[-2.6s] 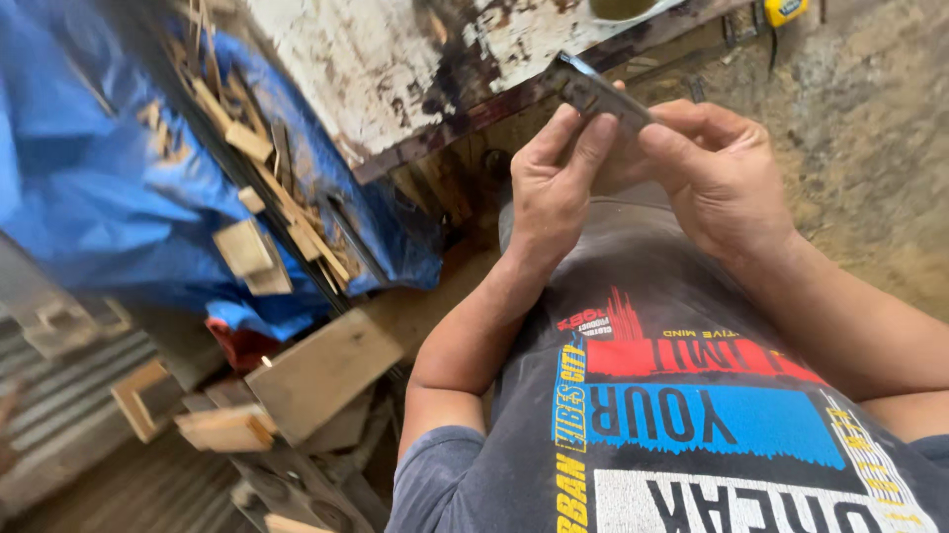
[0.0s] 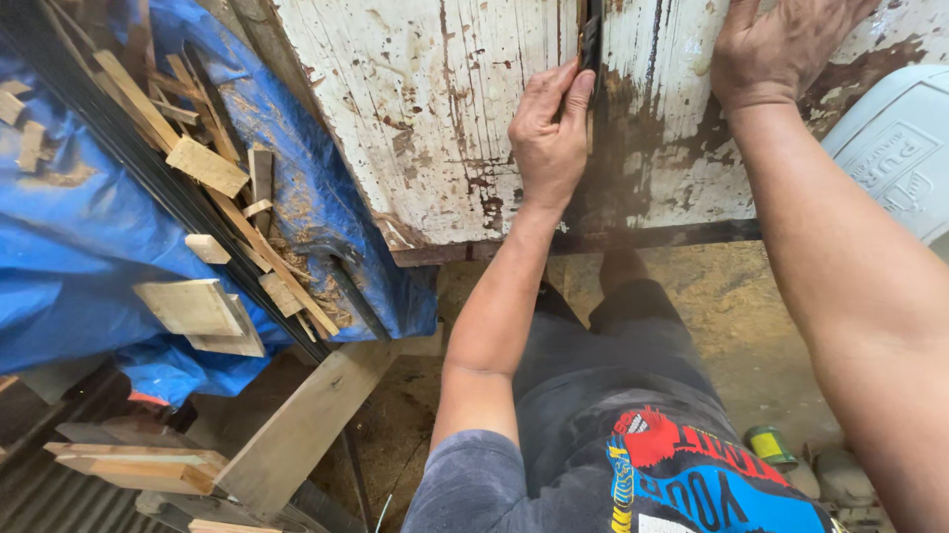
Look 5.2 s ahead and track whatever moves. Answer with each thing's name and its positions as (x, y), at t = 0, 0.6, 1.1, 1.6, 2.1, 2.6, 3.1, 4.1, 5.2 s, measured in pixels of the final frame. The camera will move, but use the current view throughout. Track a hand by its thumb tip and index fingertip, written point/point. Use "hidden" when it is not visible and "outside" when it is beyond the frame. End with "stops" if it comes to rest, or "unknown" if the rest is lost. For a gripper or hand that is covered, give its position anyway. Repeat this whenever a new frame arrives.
metal planer blade with wooden holder: (587, 47) (558, 68) (597, 48) (598, 47) (597, 59) (596, 55) (592, 48) (599, 31) (600, 29)
left hand: (589, 82)/(582, 63) (568, 77)/(567, 68) (596, 68)/(590, 54) (596, 74)/(591, 54) (597, 85)/(589, 67) (596, 81)/(590, 65) (593, 75)/(588, 59) (598, 58)/(593, 37) (601, 58)/(598, 36)
right hand: outside outside outside outside outside outside outside (766, 3)/outside (764, 4)/outside

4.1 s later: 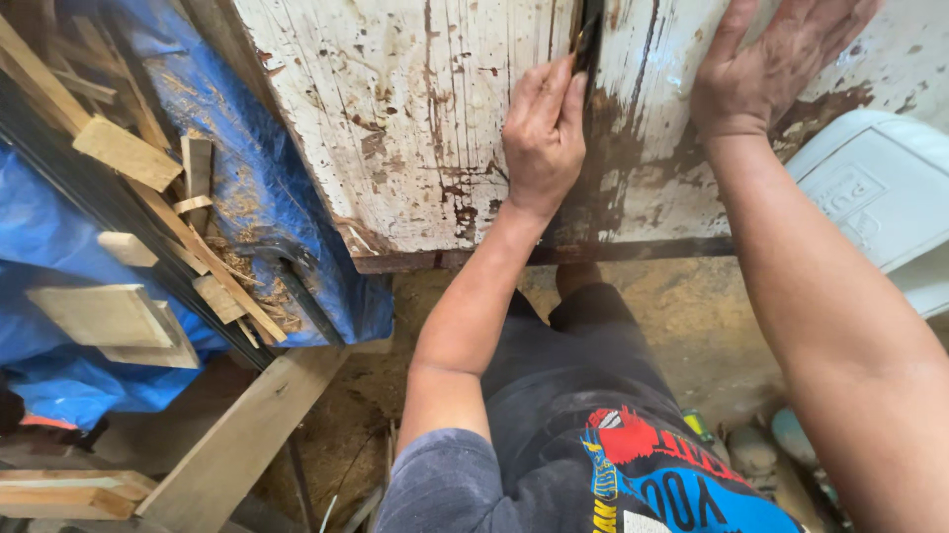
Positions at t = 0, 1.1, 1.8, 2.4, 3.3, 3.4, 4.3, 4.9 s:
metal planer blade with wooden holder: (583, 47) (583, 42) (590, 48) (593, 49) outside outside outside (945, 349)
left hand: (581, 77)/(576, 53) (583, 74)/(580, 49) (588, 75)/(585, 47) (589, 76)/(588, 53) (918, 297)/outside outside (817, 188)/(803, 182) (927, 362)/(931, 348)

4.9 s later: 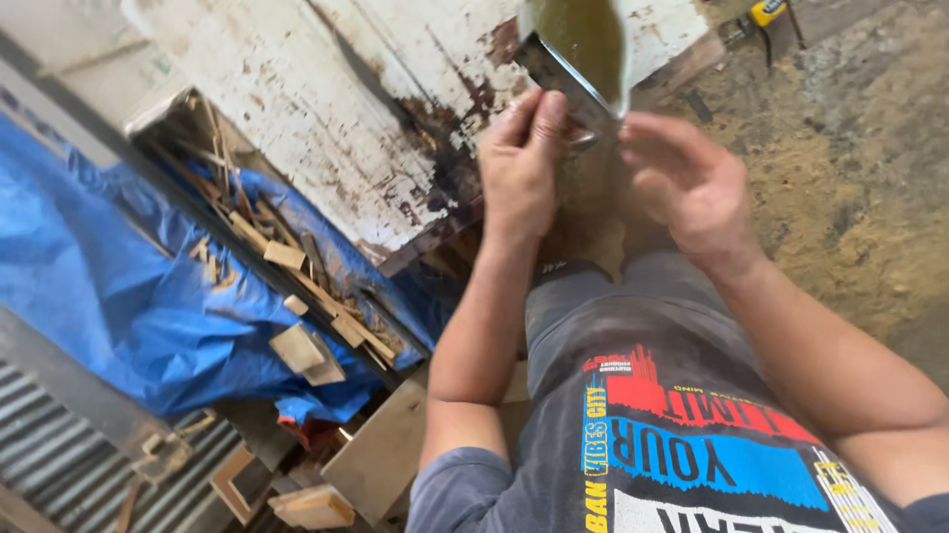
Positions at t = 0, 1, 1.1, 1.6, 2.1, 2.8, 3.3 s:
metal planer blade with wooden holder: (564, 83) (528, 275) (529, 273) (531, 277) (542, 282) (544, 294) (523, 269)
left hand: (554, 101)/(565, 90) (500, 300)/(503, 281) (501, 297)/(507, 279) (474, 298)/(510, 279) (506, 310)/(508, 283) (514, 319)/(513, 297) (509, 333)/(508, 301)
right hand: (644, 182)/(638, 137) (553, 287)/(540, 276) (553, 287)/(542, 282) (562, 293)/(538, 276) (566, 295)/(547, 281) (569, 306)/(541, 286) (552, 272)/(531, 233)

